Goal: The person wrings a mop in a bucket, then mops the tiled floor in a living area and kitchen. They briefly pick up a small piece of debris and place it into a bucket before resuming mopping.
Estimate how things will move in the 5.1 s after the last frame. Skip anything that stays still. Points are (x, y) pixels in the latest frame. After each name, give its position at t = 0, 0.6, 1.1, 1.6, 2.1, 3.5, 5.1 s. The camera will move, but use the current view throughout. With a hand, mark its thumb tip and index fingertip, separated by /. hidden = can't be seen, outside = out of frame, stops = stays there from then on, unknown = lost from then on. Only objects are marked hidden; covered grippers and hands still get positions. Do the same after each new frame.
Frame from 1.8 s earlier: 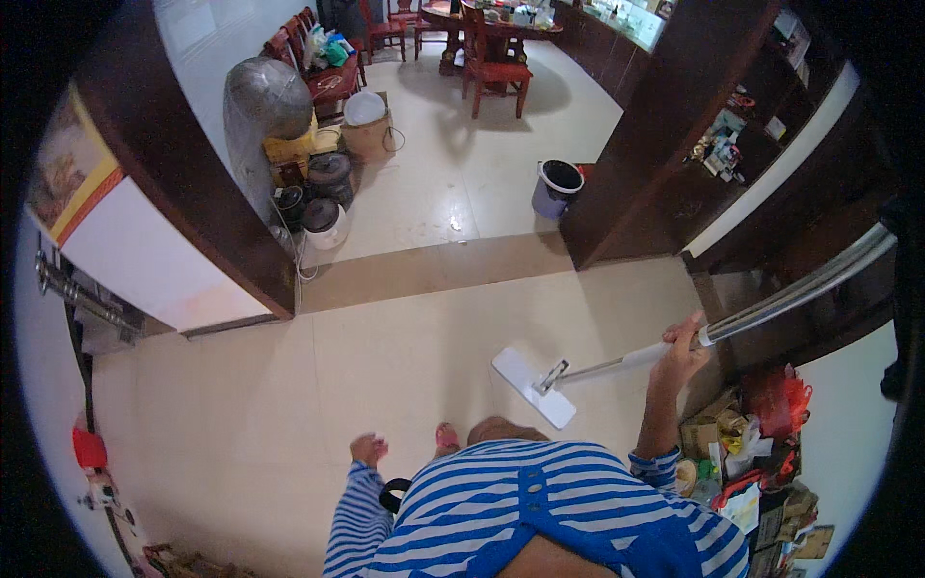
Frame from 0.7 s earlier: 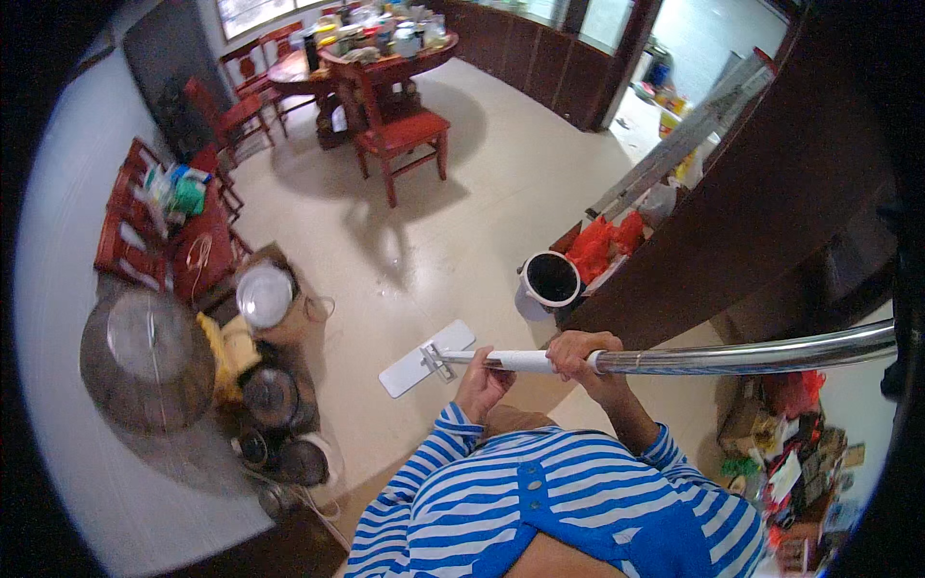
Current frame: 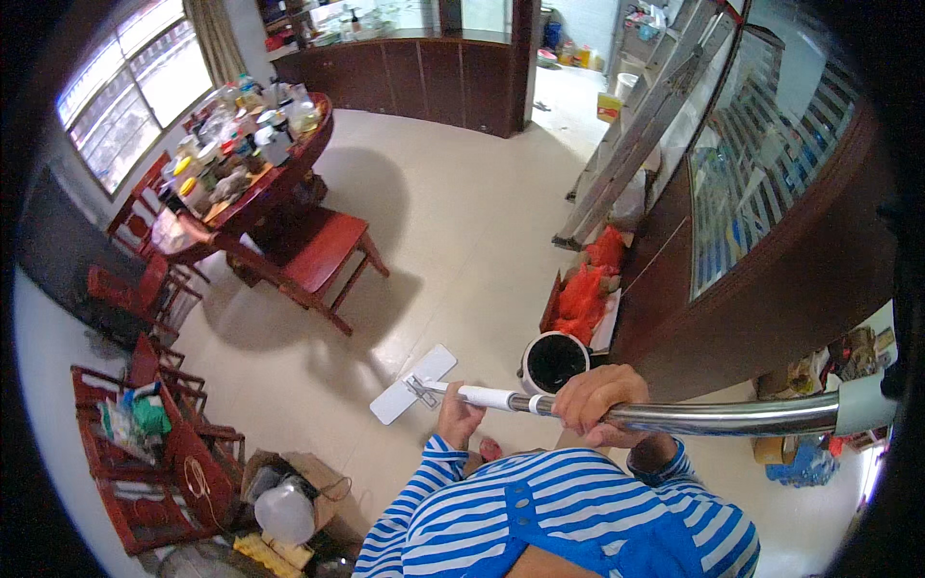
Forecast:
flat mop with metal pole: (528, 403) (521, 342) (521, 413) (519, 464) (540, 436) (547, 449) (687, 568)
left hand: (465, 383)/(466, 387) (491, 340)/(492, 327) (492, 384)/(493, 376) (490, 408)/(494, 405) (501, 401)/(508, 390) (498, 410)/(502, 403) (654, 529)/(650, 533)
right hand: (585, 447)/(589, 435) (540, 331)/(549, 327) (559, 441)/(557, 434) (556, 515)/(558, 506) (570, 470)/(573, 462) (575, 457)/(573, 450) outside

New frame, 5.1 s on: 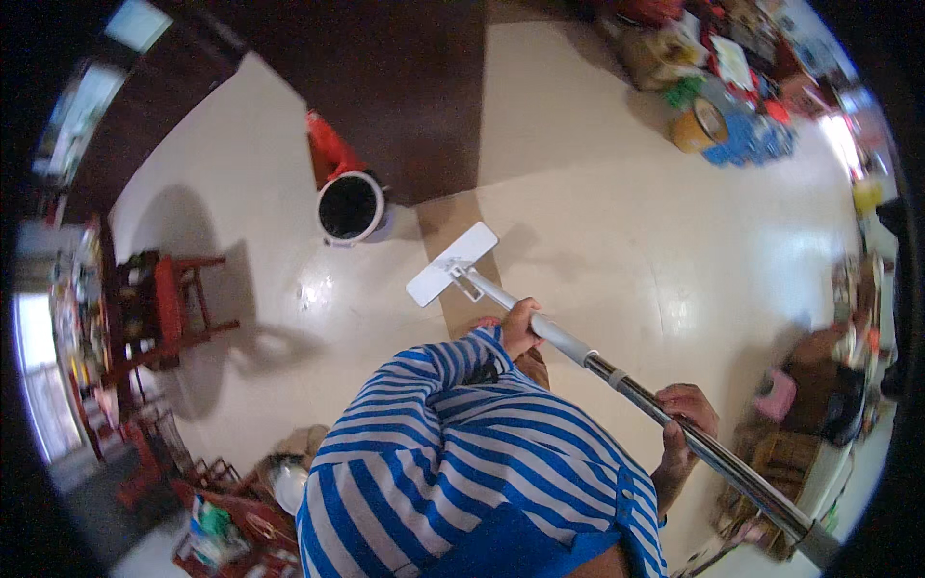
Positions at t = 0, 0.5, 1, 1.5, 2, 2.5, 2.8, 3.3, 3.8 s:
flat mop with metal pole: (585, 357) (571, 301) (395, 239) (359, 211) (364, 192) (348, 183) (343, 198) (335, 196) (335, 194)
left hand: (539, 307)/(539, 314) (488, 285)/(493, 289) (374, 270)/(385, 267) (350, 240)/(354, 240) (352, 224)/(362, 223) (336, 232)/(347, 224) (336, 234)/(343, 227) (334, 225)/(343, 216) (335, 235)/(353, 220)
right hand: (672, 419)/(669, 405) (674, 342)/(674, 315) (352, 212)/(349, 204) (299, 201)/(296, 200) (314, 158)/(319, 146) (288, 172)/(291, 159) (282, 176)/(285, 163) (275, 162)/(287, 159) (274, 173)/(286, 149)

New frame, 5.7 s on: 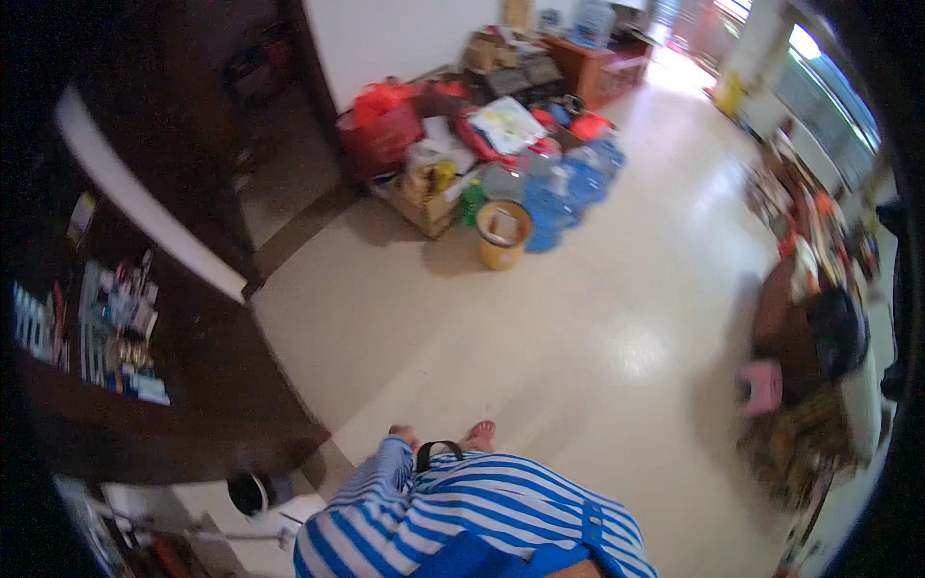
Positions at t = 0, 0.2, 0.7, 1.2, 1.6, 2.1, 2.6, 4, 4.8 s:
left hand: (414, 433)/(417, 437) (482, 359)/(484, 360) (544, 327)/(540, 329) (630, 208)/(632, 213) (595, 322)/(605, 319) (597, 377)/(598, 370) (590, 438)/(591, 432) outside outside
right hand: (572, 495)/(569, 497) (625, 425)/(620, 429) (688, 332)/(685, 337) (706, 275)/(704, 280) (668, 201)/(667, 205) (597, 233)/(598, 236) (487, 278)/(488, 279) (376, 563)/(378, 559) outside

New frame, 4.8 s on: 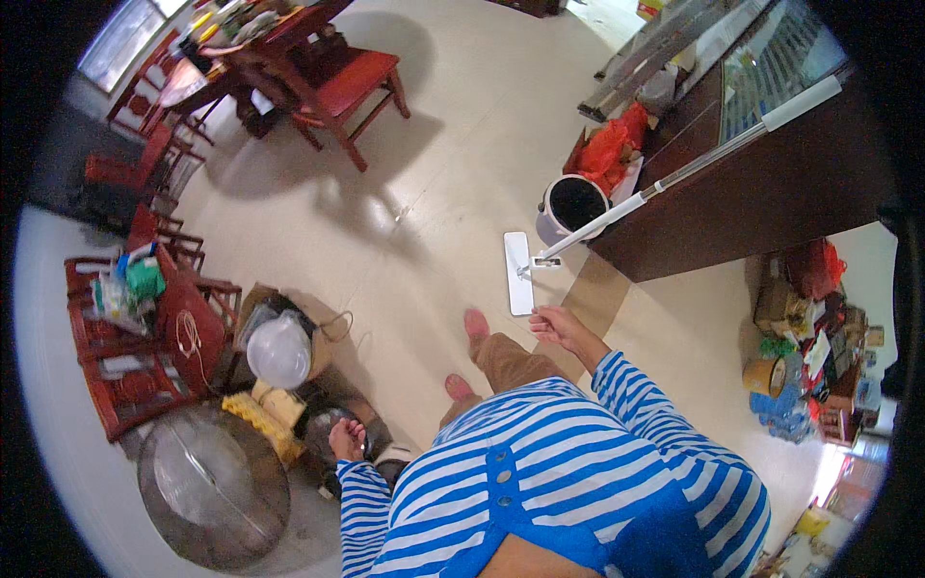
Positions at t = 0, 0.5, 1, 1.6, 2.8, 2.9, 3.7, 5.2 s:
waste bin with black liner: (574, 208) (574, 208) (573, 221) (534, 131) outside outside outside outside
left hand: (341, 417)/(349, 424) (355, 359)/(356, 369) (339, 267)/(335, 270) (445, 102)/(440, 113) outside outside outside outside
right hand: (537, 308)/(532, 312) (549, 224)/(537, 230) (552, 243)/(544, 241) (520, 170)/(516, 175) outside/(588, 4) outside/(590, 1) outside/(618, 0) (597, 27)/(594, 25)

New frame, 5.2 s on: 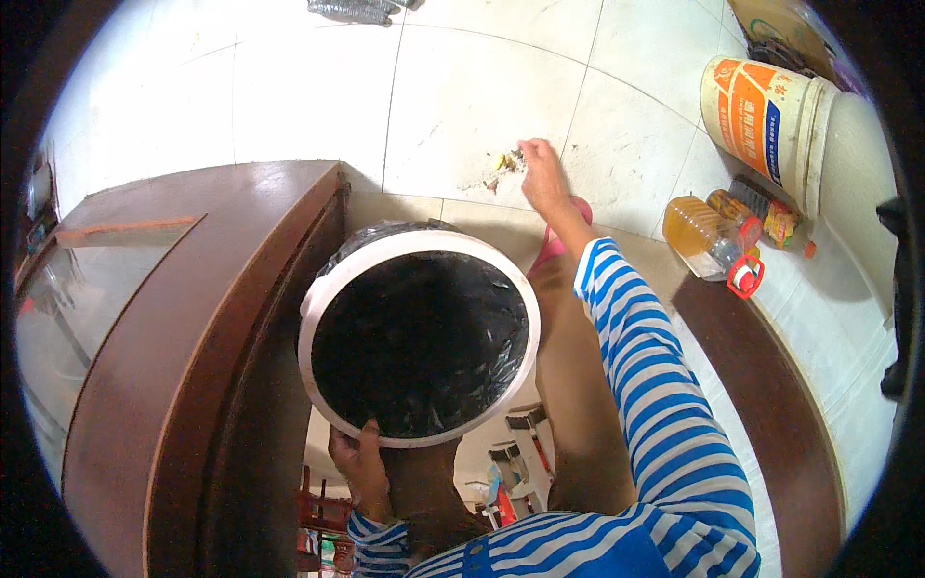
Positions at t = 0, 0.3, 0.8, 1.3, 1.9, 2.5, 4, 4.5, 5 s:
waste bin with black liner: (419, 340) (422, 339) (431, 335) (426, 323) (413, 323) (410, 320) (393, 304) (398, 303) (417, 306)
small clump of debris: (506, 163) (502, 171) (510, 174) (433, 345) hidden hidden hidden hidden hidden
left hand: (370, 422)/(348, 400) (377, 427)/(356, 404) (382, 419)/(364, 399) (386, 407)/(369, 389) (372, 412)/(354, 397) (368, 409)/(351, 391) (365, 401)/(346, 381) (369, 400)/(349, 378) (382, 403)/(363, 385)
right hand: (531, 171)/(519, 148) (502, 184)/(502, 153) (509, 175)/(506, 167) (495, 358)/(490, 344) (505, 185)/(500, 185) (509, 179)/(507, 173) (536, 176)/(540, 168) (530, 251)/(529, 240) (422, 48)/(412, 22)

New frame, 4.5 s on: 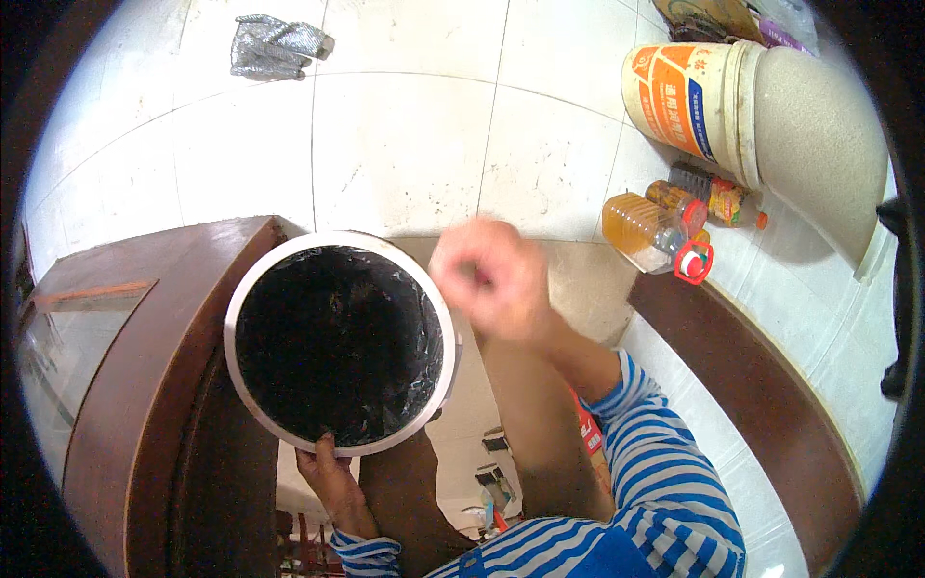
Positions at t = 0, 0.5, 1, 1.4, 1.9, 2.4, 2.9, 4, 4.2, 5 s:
waste bin with black liner: (341, 344) (359, 344) (360, 343) (360, 343) (364, 345) (367, 336) (395, 362) (403, 540) (403, 557) outside
silver-gray rag: (277, 46) (277, 46) (267, 50) (280, 166) (254, 165) (348, 143) (529, 194) (625, 283) (571, 357) (348, 546)
left hand: (326, 437)/(307, 419) (338, 439)/(321, 425) (331, 433)/(319, 417) (332, 433)/(320, 416) (333, 436)/(325, 418) (350, 428)/(339, 412) (376, 452)/(361, 429) (430, 564)/(418, 544) (441, 568)/(436, 557) outside
right hand: (438, 279)/(434, 269) (335, 95)/(325, 71) (292, 89)/(291, 62) (317, 152)/(314, 155) (296, 184)/(283, 191) (371, 125)/(358, 121) (533, 202)/(536, 167) (623, 293)/(590, 249) (582, 339)/(550, 309) (342, 549)/(331, 533)

